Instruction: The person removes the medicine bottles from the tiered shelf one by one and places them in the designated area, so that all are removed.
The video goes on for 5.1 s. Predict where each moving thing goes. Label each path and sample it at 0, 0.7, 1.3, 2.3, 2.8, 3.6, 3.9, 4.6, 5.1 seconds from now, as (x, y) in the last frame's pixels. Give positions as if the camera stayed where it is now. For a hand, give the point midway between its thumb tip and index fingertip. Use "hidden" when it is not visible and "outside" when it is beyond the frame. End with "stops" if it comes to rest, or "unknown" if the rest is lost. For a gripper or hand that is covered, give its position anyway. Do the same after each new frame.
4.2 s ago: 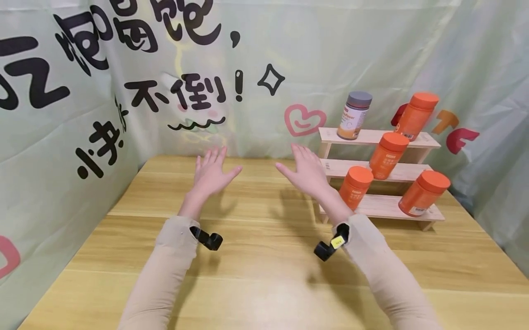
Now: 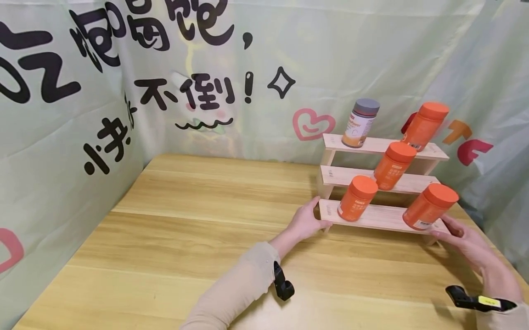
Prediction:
wooden three-tier shelf: (381, 182) (363, 182) (344, 181) (306, 179) (290, 178) (284, 178) stops
orange medicine bottle: (425, 126) (407, 127) (384, 127) (344, 125) (327, 124) (321, 123) stops
gray-capped medicine bottle: (360, 123) (341, 124) (319, 123) (280, 122) (263, 120) (258, 120) stops
orange medicine bottle: (394, 166) (374, 167) (351, 167) (308, 164) (289, 163) (284, 163) stops
orange medicine bottle: (357, 199) (337, 200) (314, 200) (272, 197) (254, 196) (247, 195) stops
orange medicine bottle: (430, 207) (411, 208) (388, 208) (343, 205) (324, 203) (318, 203) stops
left hand: (331, 209) (312, 211) (291, 210) (253, 208) (236, 207) (231, 205) stops
right hand: (443, 218) (427, 222) (407, 226) (369, 225) (353, 225) (353, 217) (377, 190) (370, 125) (338, 108)

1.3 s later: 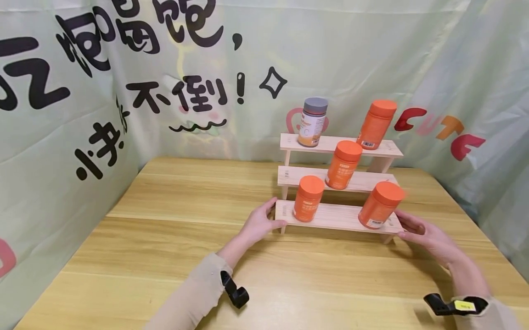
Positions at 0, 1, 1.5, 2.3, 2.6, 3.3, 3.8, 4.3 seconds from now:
wooden three-tier shelf: (337, 180) (299, 179) (284, 177) (278, 178) stops
orange medicine bottle: (376, 125) (336, 123) (319, 123) (313, 122) stops
gray-capped medicine bottle: (312, 122) (272, 122) (255, 120) (250, 120) stops
orange medicine bottle: (344, 165) (301, 163) (283, 162) (278, 162) stops
orange medicine bottle: (308, 199) (266, 197) (248, 196) (242, 196) stops
orange medicine bottle: (381, 205) (337, 203) (319, 202) (312, 202) stops
left hand: (286, 210) (247, 209) (231, 208) (225, 206) stops
right hand: (401, 223) (363, 223) (347, 223) (348, 215) (370, 188) (361, 123) (330, 106) (318, 112)

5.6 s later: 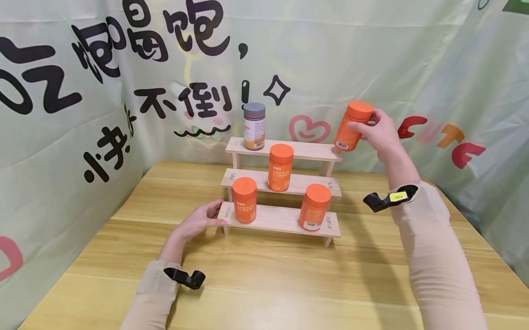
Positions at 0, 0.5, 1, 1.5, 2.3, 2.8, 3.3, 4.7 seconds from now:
orange medicine bottle: (353, 126) (369, 145) (370, 167) (363, 181) (362, 189) (360, 190) (360, 190) (356, 189)
right hand: (361, 116) (378, 135) (379, 159) (373, 174) (371, 182) (370, 183) (373, 184) (351, 119)

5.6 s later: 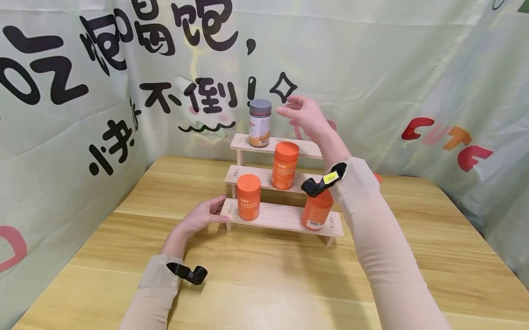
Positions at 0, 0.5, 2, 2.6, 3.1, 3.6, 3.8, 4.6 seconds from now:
gray-capped medicine bottle: (260, 123) (260, 123) (281, 117) (318, 114) (362, 125) (394, 147) (409, 156) (415, 187)
right hand: (287, 103) (266, 109) (284, 105) (326, 104) (371, 114) (404, 138) (420, 148) (426, 181)

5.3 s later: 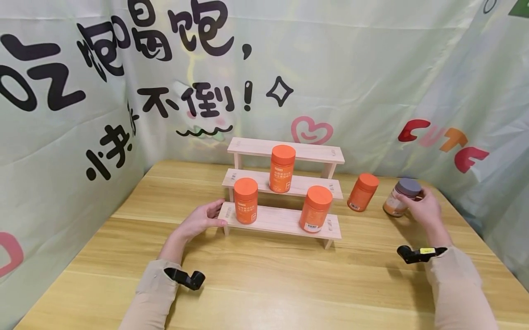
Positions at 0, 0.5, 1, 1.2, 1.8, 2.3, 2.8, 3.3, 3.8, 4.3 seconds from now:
right hand: (410, 193) (411, 192) (420, 191) (427, 187) (420, 170) (391, 157) (358, 148) (328, 145) (304, 152) (290, 157)

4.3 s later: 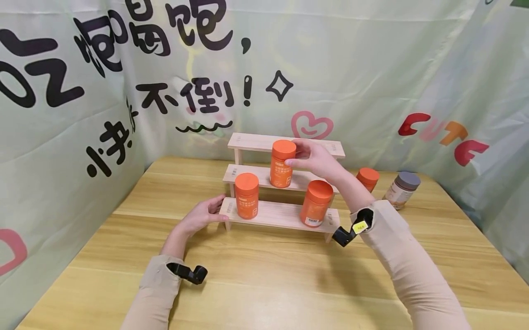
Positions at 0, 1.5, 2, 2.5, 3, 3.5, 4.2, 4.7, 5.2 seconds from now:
orange medicine bottle: (283, 163) (295, 153) (315, 150) (347, 151) (377, 162) (396, 182) (400, 202) (397, 209) (398, 210)
right hand: (290, 153) (303, 142) (323, 139) (358, 140) (390, 152) (411, 173) (412, 195) (410, 201) (410, 203)

